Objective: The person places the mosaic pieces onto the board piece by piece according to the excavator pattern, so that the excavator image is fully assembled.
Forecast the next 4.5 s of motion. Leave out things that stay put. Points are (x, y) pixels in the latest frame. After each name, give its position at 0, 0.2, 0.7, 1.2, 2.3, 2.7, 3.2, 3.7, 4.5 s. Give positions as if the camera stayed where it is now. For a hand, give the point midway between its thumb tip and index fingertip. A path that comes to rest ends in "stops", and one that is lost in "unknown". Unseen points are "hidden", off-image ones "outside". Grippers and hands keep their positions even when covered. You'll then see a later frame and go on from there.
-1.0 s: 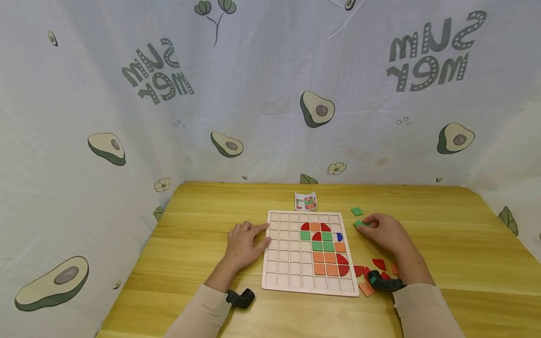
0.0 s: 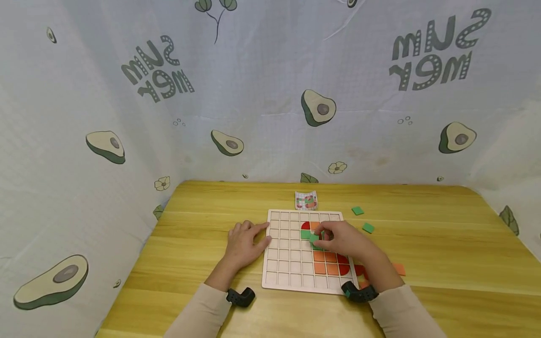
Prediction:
red quarter-circle tile: (358, 269) (358, 269) (358, 269) (358, 269) (359, 250) (361, 251) (364, 253) (359, 251) (307, 255)
right hand: (325, 243) (318, 249) (318, 249) (341, 241) (366, 257) (374, 256) (375, 256) (373, 257) (321, 260)

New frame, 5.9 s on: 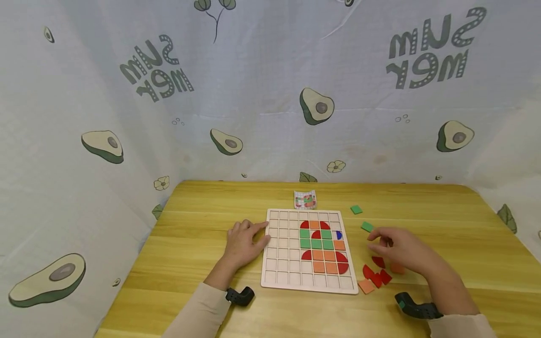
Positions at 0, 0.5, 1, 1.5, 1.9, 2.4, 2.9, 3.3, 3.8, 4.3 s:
red quarter-circle tile: (379, 262) (377, 260) (367, 254) (360, 250) (336, 256) (308, 268) stops
right hand: (379, 249) (391, 265) (379, 259) (372, 258) (348, 263) (319, 275) (319, 273) (320, 270) (359, 254) (397, 266)

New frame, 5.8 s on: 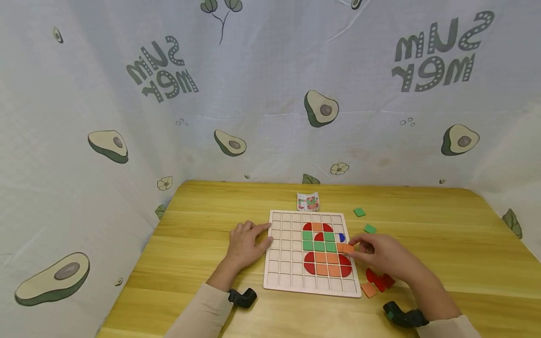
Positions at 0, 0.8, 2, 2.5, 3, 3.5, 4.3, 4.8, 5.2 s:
orange square tile: (348, 249) (299, 239) (297, 235) stops
green square tile: (370, 229) (370, 229) hidden (370, 229) (368, 229) (363, 227) (337, 227) (318, 231) (295, 235)
right hand: (358, 255) (309, 242) (363, 222) (384, 232) (384, 233) (378, 231) (350, 231) (330, 235) (308, 238)

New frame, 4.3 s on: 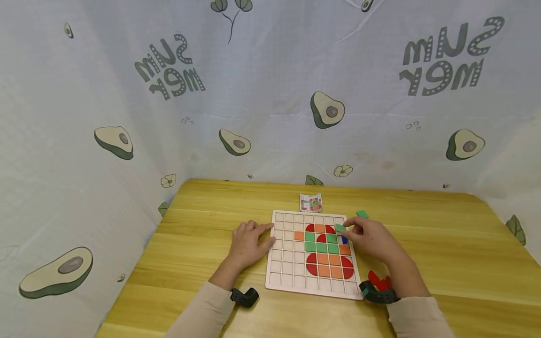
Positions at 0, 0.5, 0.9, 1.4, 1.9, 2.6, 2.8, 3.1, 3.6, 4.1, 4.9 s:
green square tile: (340, 229) (321, 232) (298, 235) (288, 235) stops
red quarter-circle tile: (373, 277) (373, 277) (373, 277) (373, 277) (373, 277) (373, 277) (373, 277) (373, 277) (373, 278) (372, 278) (369, 258)
right hand: (353, 234) (333, 237) (311, 239) (300, 238) (302, 235) (347, 233) (364, 241) (378, 263) (380, 273) (378, 270) (378, 262)

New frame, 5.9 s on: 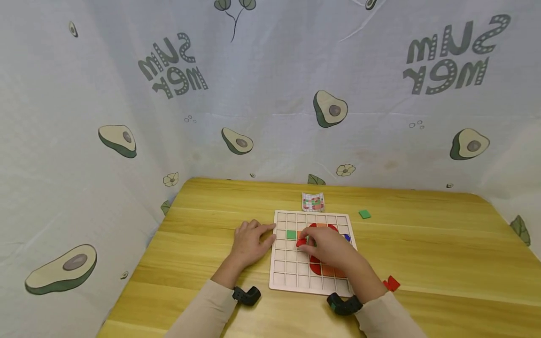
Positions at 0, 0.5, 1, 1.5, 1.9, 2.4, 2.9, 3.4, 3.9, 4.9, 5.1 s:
red quarter-circle tile: (302, 242) (282, 235) stops
green square tile: (364, 214) (364, 214) (364, 214) (364, 214) (364, 214) (364, 214) (364, 215) (365, 221) (357, 220) (309, 232) (300, 238)
right hand: (310, 248) (290, 238) (289, 237) (312, 226) (359, 217) (385, 219) (377, 215) (378, 223) (369, 223) (320, 237) (312, 242)

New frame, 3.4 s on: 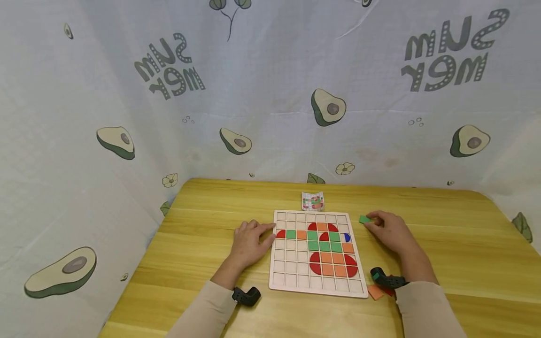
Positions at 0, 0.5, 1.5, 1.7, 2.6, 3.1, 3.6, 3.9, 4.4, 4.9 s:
green square tile: (365, 220) (357, 218) (308, 231) (299, 237) (281, 246) stops
right hand: (378, 222) (369, 221) (320, 236) (311, 242) (291, 250) (293, 249) (292, 247) (295, 247) (333, 246) (379, 287)

